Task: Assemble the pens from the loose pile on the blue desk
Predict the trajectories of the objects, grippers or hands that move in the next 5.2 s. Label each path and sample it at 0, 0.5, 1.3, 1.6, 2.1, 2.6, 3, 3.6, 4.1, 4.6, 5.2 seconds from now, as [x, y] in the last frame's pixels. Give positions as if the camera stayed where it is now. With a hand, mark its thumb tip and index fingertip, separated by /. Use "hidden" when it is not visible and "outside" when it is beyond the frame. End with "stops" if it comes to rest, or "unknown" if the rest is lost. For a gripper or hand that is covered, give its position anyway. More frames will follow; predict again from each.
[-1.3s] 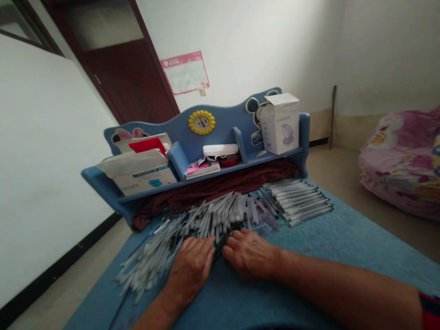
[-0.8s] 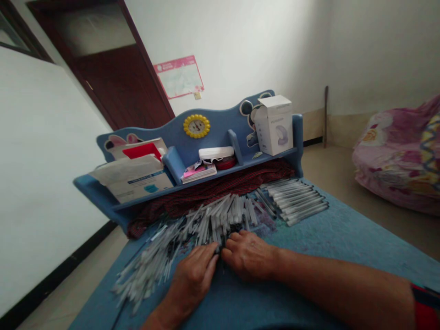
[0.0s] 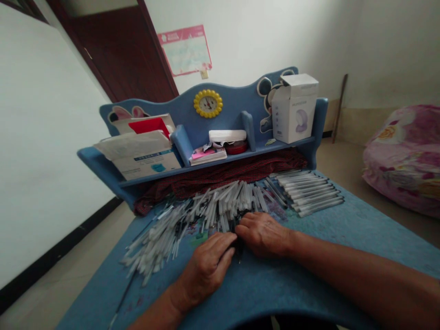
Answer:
left hand: [230, 248]/[238, 239] [221, 241]/[231, 230] [222, 242]/[235, 228] [222, 244]/[235, 229] [220, 244]/[235, 230] [224, 244]/[237, 228] [224, 246]/[237, 233] [228, 252]/[245, 240] [231, 254]/[244, 242] [227, 255]/[244, 242] [230, 254]/[248, 242]
right hand: [243, 237]/[242, 239] [236, 245]/[238, 242] [233, 256]/[235, 249] [233, 255]/[236, 250] [234, 255]/[237, 251] [236, 252]/[239, 251] [245, 232]/[245, 233] [247, 223]/[248, 220] stops

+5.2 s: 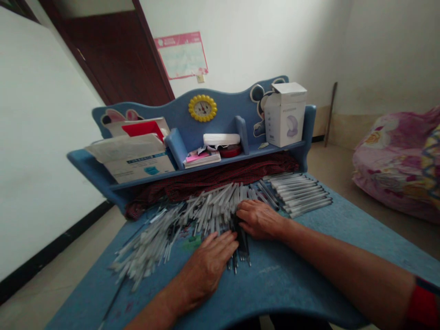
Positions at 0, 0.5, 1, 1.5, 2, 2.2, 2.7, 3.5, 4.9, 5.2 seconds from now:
translucent pen barrel: hidden hidden hidden hidden hidden hidden [205, 227] [208, 215] [205, 218] [205, 218]
left hand: [222, 257]/[240, 244] [215, 245]/[228, 234] [206, 234]/[209, 232] [213, 232]/[208, 239] [216, 232]/[211, 239] [211, 234]/[208, 242] [207, 226]/[204, 235] [216, 229]/[215, 221] [218, 229]/[213, 228] [218, 228]/[213, 228]

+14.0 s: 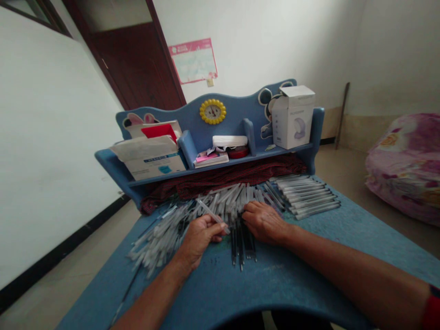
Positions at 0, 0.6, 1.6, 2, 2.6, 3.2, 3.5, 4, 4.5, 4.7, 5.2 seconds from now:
translucent pen barrel: [212, 215] [213, 215] [213, 216] [211, 216] [213, 217] [213, 216] [213, 216] [212, 216] [205, 214] [198, 212] [184, 211]
left hand: [227, 224]/[223, 224] [227, 224]/[224, 224] [228, 225]/[224, 224] [226, 225]/[223, 225] [226, 225]/[223, 225] [227, 225]/[224, 225] [226, 225]/[223, 225] [226, 226]/[224, 225] [219, 222]/[217, 222] [211, 217]/[208, 217] [190, 209]/[189, 212]
right hand: [246, 222]/[248, 225] [246, 221]/[248, 224] [246, 222]/[248, 225] [245, 222]/[247, 225] [245, 222]/[248, 226] [245, 222]/[247, 226] [245, 222]/[247, 226] [245, 222]/[247, 226] [231, 215]/[231, 217] [229, 213]/[230, 217] [231, 210]/[232, 209]

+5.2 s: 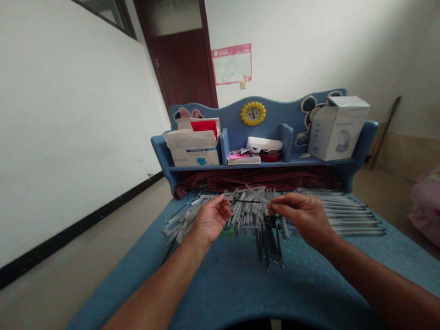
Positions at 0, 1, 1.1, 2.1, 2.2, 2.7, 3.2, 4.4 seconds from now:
translucent pen barrel: [219, 199] [228, 201] [234, 204] [237, 203] stops
left hand: [223, 198]/[223, 200] [235, 201]/[236, 203] [240, 203]/[241, 205] [242, 203]/[243, 203] [242, 204]/[242, 203] [240, 203]/[242, 203] [245, 206]/[244, 205] [248, 208]/[247, 206]
right hand: [271, 206]/[270, 205] [263, 209]/[263, 209] [258, 213]/[258, 211] [281, 223]/[284, 223] [281, 224]/[284, 223] [284, 221]/[283, 223] [266, 219]/[268, 216] [263, 218]/[264, 216]

